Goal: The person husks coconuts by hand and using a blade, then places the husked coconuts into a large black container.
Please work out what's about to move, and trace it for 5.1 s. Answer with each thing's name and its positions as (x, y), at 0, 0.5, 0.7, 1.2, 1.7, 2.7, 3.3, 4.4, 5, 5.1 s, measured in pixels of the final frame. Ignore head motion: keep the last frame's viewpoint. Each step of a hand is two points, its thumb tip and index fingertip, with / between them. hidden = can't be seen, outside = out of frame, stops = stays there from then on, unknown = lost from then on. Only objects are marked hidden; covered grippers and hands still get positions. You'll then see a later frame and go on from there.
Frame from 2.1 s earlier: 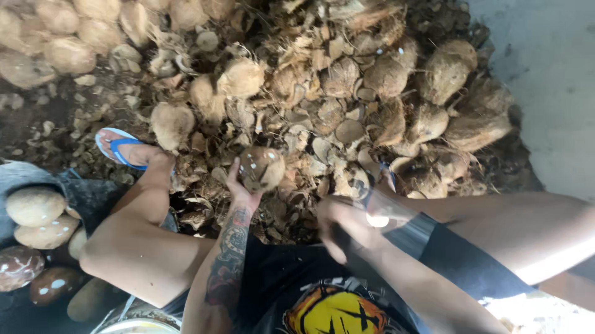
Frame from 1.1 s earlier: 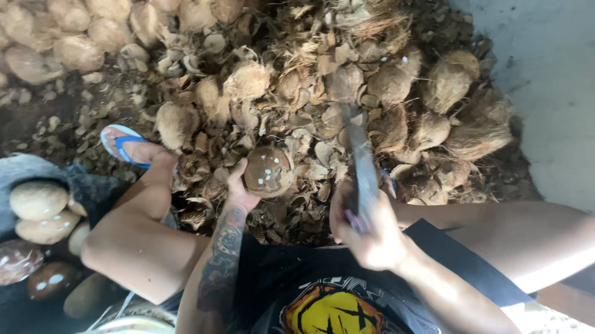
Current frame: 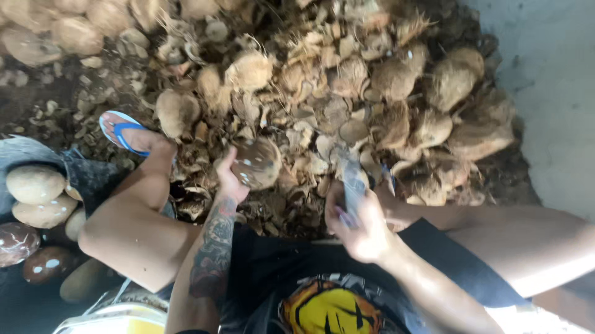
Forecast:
brown coconut with white spots: (257, 163) (258, 165) (262, 168) (266, 174) (261, 170) (264, 171) (260, 161) (268, 169) (268, 171) (264, 167)
curved machete: (351, 184) (336, 184) (383, 243) (424, 285) (446, 246) (342, 197) (324, 185) (474, 299) (468, 307) (293, 183)
left hand: (234, 147)/(246, 146) (235, 151)/(245, 150) (241, 153)/(258, 155) (249, 158)/(260, 161) (243, 155)/(255, 156) (244, 154)/(259, 154) (236, 152)/(249, 146) (248, 150)/(269, 149) (251, 158)/(267, 160) (250, 156)/(261, 156)
right hand: (327, 212)/(332, 223) (321, 210)/(330, 218) (312, 215)/(313, 211) (325, 231)/(328, 236) (309, 215)/(316, 218) (322, 226)/(328, 222) (310, 245)/(314, 252) (321, 260)/(330, 265) (314, 230)/(320, 236) (304, 217)/(312, 219)

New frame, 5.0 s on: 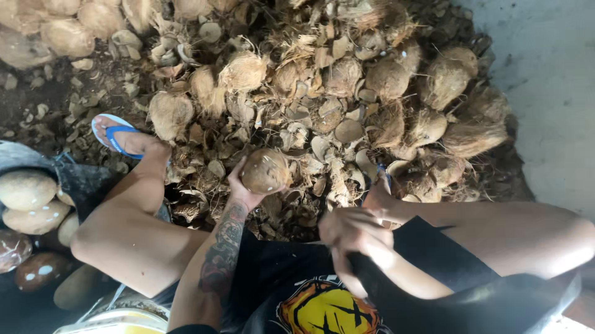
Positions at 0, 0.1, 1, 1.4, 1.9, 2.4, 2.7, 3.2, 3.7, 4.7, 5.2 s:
brown coconut with white spots: (265, 172) (261, 167) (258, 164) (251, 162) (259, 169) (260, 168) (258, 162) (251, 170) (248, 171) (258, 165) (262, 169)
curved machete: (465, 306) (291, 183) (290, 182) (325, 232) (296, 182) (355, 264) (303, 178) (305, 179) (299, 181) (310, 178) (309, 178)
left hand: (248, 159)/(264, 160) (247, 156)/(258, 156) (241, 153)/(254, 148) (217, 144)/(244, 132) (247, 152)/(257, 153) (246, 149)/(252, 151) (241, 151)/(249, 150) (230, 149)/(242, 148) (227, 144)/(252, 138) (240, 147)/(250, 148) (248, 151)/(253, 145)
right hand: (311, 231)/(318, 236) (301, 218)/(309, 219) (309, 224)/(304, 213) (316, 254)/(321, 254) (311, 221)/(312, 208) (310, 222)/(306, 209) (320, 229)/(318, 224) (318, 228)/(322, 229) (309, 224)/(316, 225) (317, 216)/(318, 214) (315, 215)/(316, 214)

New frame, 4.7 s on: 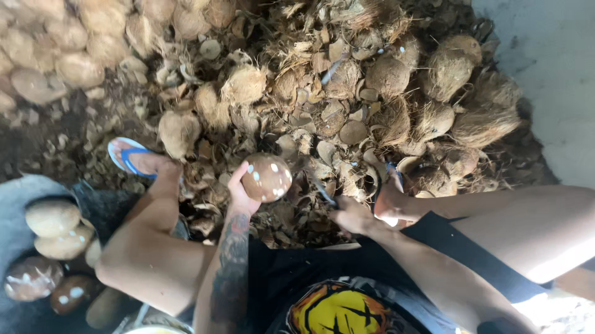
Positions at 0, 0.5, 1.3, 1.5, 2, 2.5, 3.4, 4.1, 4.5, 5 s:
brown coconut with white spots: (266, 177) (270, 181) (263, 182) (267, 179) (265, 190) (262, 174) (228, 158) (57, 311) (111, 309) (111, 313)
curved machete: (318, 186) (316, 186) (326, 181) (350, 218) (319, 189) (316, 147) (321, 95) stops
left hand: (246, 162)/(257, 161) (254, 166)/(259, 158) (242, 172)/(254, 166) (247, 168)/(260, 166) (248, 172)/(253, 169) (243, 169)/(251, 163) (206, 151)/(214, 145) outside/(65, 310) (33, 320)/(106, 327) outside/(61, 277)
right hand: (329, 222)/(330, 220) (327, 222)/(328, 220) (332, 221)/(334, 221) (334, 237)/(334, 240) (328, 223)/(325, 213) (331, 182)/(340, 170) (260, 128)/(255, 116) (30, 331)/(55, 285) (104, 320)/(109, 297) (69, 230)/(84, 233)

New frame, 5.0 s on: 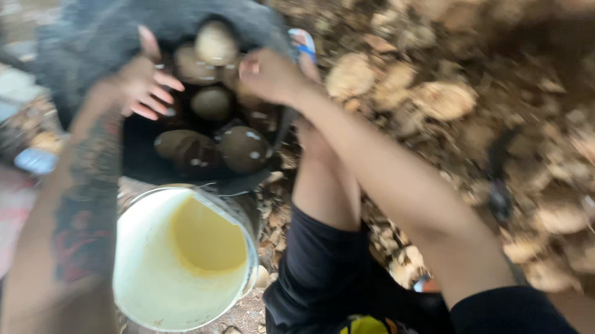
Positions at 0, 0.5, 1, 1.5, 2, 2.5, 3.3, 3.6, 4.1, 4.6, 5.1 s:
curved machete: (497, 172) (497, 172) (497, 172) (497, 172) (497, 172) (497, 172) (585, 195) outside outside outside (547, 259)
fibrous tan coconut: (554, 203) (554, 203) (554, 203) (554, 203) (554, 203) (554, 203) (554, 203) (554, 203) (560, 204) (537, 200) (392, 183)
left hand: (146, 34)/(184, 95) (463, 48)/(440, 98) (497, 144)/(464, 184) (438, 191)/(430, 174) (397, 204)/(422, 188) (396, 199)/(421, 188) (416, 201)/(430, 183) (527, 213)/(519, 182) (563, 234)/(581, 185) (556, 223)/(550, 182) (414, 158)/(405, 162)
right hand: (247, 74)/(250, 86) (547, 124)/(537, 126) (573, 201)/(559, 198) (488, 215)/(505, 201) (459, 195)/(487, 188) (460, 191)/(483, 185) (531, 229)/(534, 219) (593, 289)/outside outside outside (470, 274)/(474, 281)

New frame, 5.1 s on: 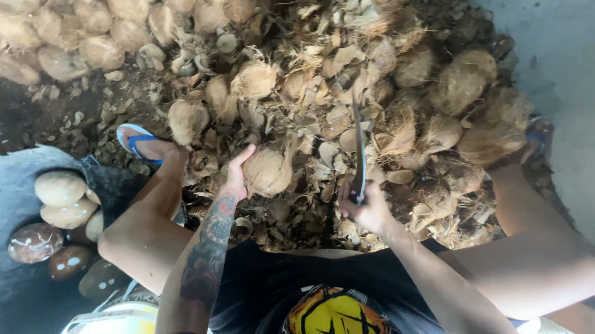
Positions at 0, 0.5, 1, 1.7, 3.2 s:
curved machete: (360, 153) (339, 197) (329, 206) (381, 99) (330, 77)
fibrous tan coconut: (268, 171) (273, 184) (279, 185) (273, 193) (283, 181)
left hand: (252, 146)/(264, 148) (257, 166)/(267, 169) (263, 164)/(272, 167) (250, 170)/(264, 170) (281, 184)/(311, 137)
right hand: (341, 202)/(343, 206) (317, 225)/(318, 228) (327, 225)/(330, 207) (365, 131)/(379, 124) (312, 64)/(312, 117)

